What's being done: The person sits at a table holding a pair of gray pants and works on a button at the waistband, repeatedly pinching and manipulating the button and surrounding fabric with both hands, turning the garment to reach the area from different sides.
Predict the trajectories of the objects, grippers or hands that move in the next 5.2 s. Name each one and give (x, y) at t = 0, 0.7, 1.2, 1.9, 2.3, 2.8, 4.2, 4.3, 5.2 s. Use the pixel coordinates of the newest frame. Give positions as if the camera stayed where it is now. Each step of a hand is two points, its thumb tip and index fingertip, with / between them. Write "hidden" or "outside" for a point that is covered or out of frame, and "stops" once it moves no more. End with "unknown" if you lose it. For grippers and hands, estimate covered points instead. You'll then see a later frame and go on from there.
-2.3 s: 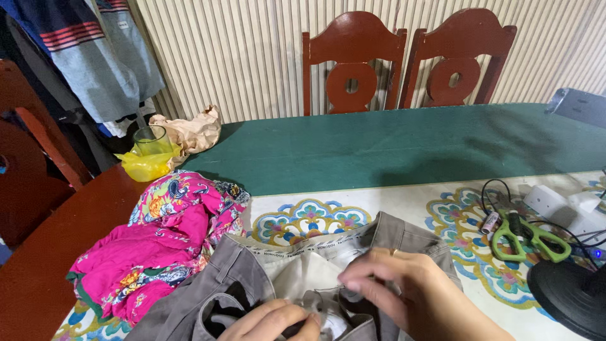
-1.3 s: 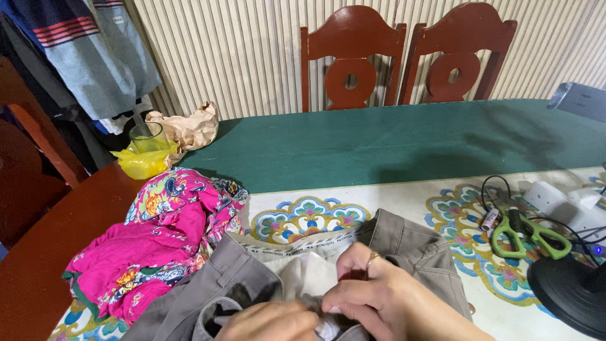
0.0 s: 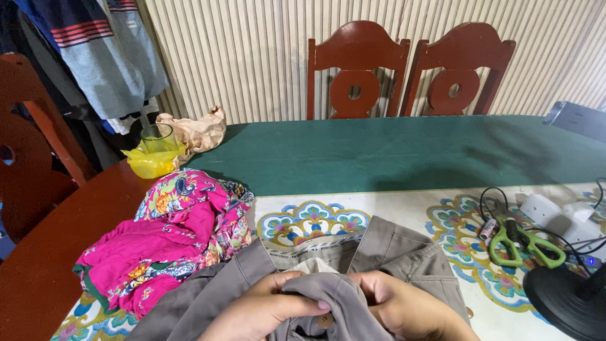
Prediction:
left hand: (323, 311)/(332, 294) (312, 293)/(317, 276) (299, 282)/(303, 267) (306, 293)/(301, 269) (306, 289)/(297, 272) (304, 290)/(300, 268) (300, 292)/(301, 272) stops
right hand: (344, 321)/(324, 302) (352, 277)/(331, 267) (346, 300)/(339, 287) (328, 298)/(326, 293) (333, 279)/(334, 280) (325, 295)/(323, 283) (314, 321)/(316, 284) (311, 323)/(317, 290) (421, 220)/(427, 201)

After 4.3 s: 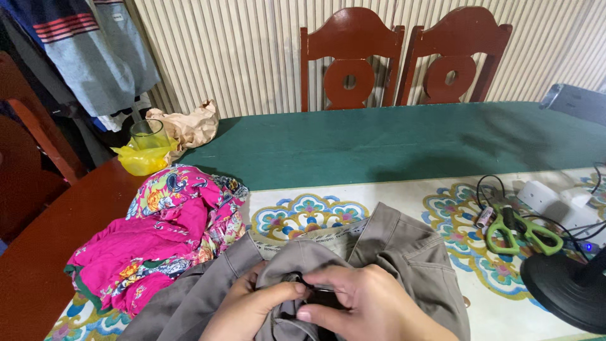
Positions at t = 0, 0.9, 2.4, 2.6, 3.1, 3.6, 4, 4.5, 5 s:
left hand: (296, 286)/(298, 266) (297, 284)/(297, 269) (298, 282)/(294, 265) (297, 289)/(297, 270) (296, 285)/(292, 268) (298, 288)/(295, 270) (301, 287)/(292, 270) (305, 291)/(296, 267) (289, 276)/(259, 254)
right hand: (303, 316)/(309, 283) (413, 209)/(419, 189) (413, 208)/(412, 207) (395, 219)/(399, 201) (307, 308)/(307, 288) (326, 284)/(328, 291) (331, 270)/(337, 280) (353, 243)/(353, 254) outside

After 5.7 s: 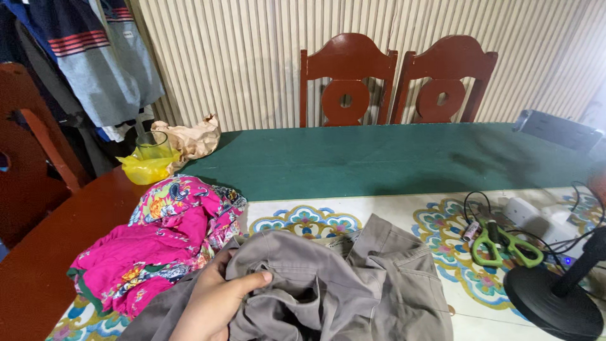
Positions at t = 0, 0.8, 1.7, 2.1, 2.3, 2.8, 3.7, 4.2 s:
gray pants: (303, 286) (295, 283) stops
left hand: (267, 273)/(257, 251) (259, 278)/(261, 255) (268, 291)/(270, 260) (270, 292)/(269, 262) (273, 293)/(271, 260) (272, 292)/(270, 265) (296, 310)/(304, 303) (294, 320)/(301, 313)
right hand: (502, 261)/(490, 259) (351, 253)/(339, 241) (293, 288)/(289, 280) (297, 294)/(288, 283) (296, 296)/(288, 286) (293, 301)/(299, 290) (384, 251)/(375, 244) (325, 316)/(317, 303)

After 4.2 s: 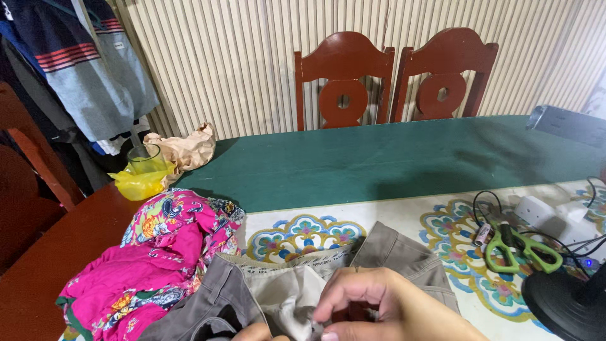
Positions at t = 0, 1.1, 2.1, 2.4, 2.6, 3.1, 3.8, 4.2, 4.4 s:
left hand: (299, 339)/(307, 331) outside stops
right hand: outside/(321, 328) (397, 228)/(387, 222) (382, 236)/(375, 237) (384, 230)/(378, 215) (339, 324)/(324, 304) (341, 315)/(339, 310) (338, 313)/(328, 295) (349, 291)/(347, 288) (365, 266)/(370, 254)

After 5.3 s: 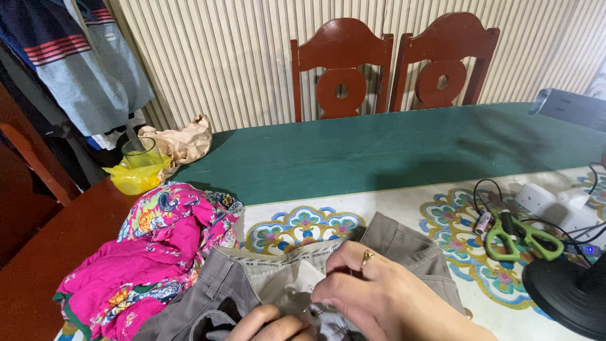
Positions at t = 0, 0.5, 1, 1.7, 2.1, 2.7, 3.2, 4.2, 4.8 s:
left hand: outside/(309, 338) outside/(310, 334) outside/(307, 332) (271, 304)/(271, 288) (278, 311)/(284, 282) (278, 309)/(284, 282) (279, 311)/(281, 280) (261, 280)/(272, 270) (259, 276)/(264, 273)
right hand: (342, 315)/(322, 302) (345, 318)/(326, 302) (339, 319)/(322, 310) (338, 289)/(331, 267) (316, 306)/(305, 291) (298, 322)/(295, 303) (299, 309)/(300, 303) (341, 249)/(336, 219) (340, 271)/(341, 233)

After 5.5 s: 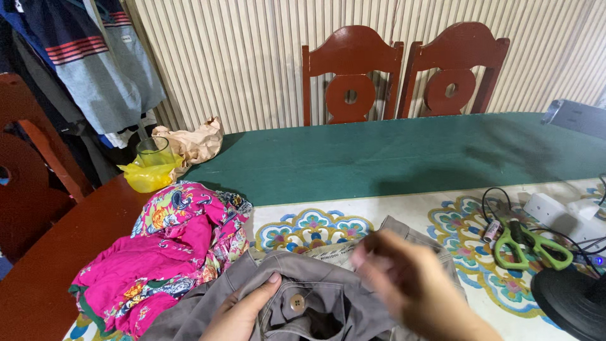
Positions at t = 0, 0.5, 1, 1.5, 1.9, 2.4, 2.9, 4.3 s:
left hand: (275, 272)/(282, 270) (275, 272)/(281, 267) (276, 274)/(282, 272) (275, 272)/(280, 267) (273, 272)/(274, 277) (277, 272)/(283, 273) (282, 285)/(286, 267) (290, 298)/(291, 267)
right hand: (363, 266)/(359, 265) (361, 258)/(365, 242) (326, 302)/(328, 295) (374, 248)/(373, 237) (312, 308)/(316, 298) (381, 242)/(383, 237) (311, 309)/(315, 296) (321, 302)/(320, 293)

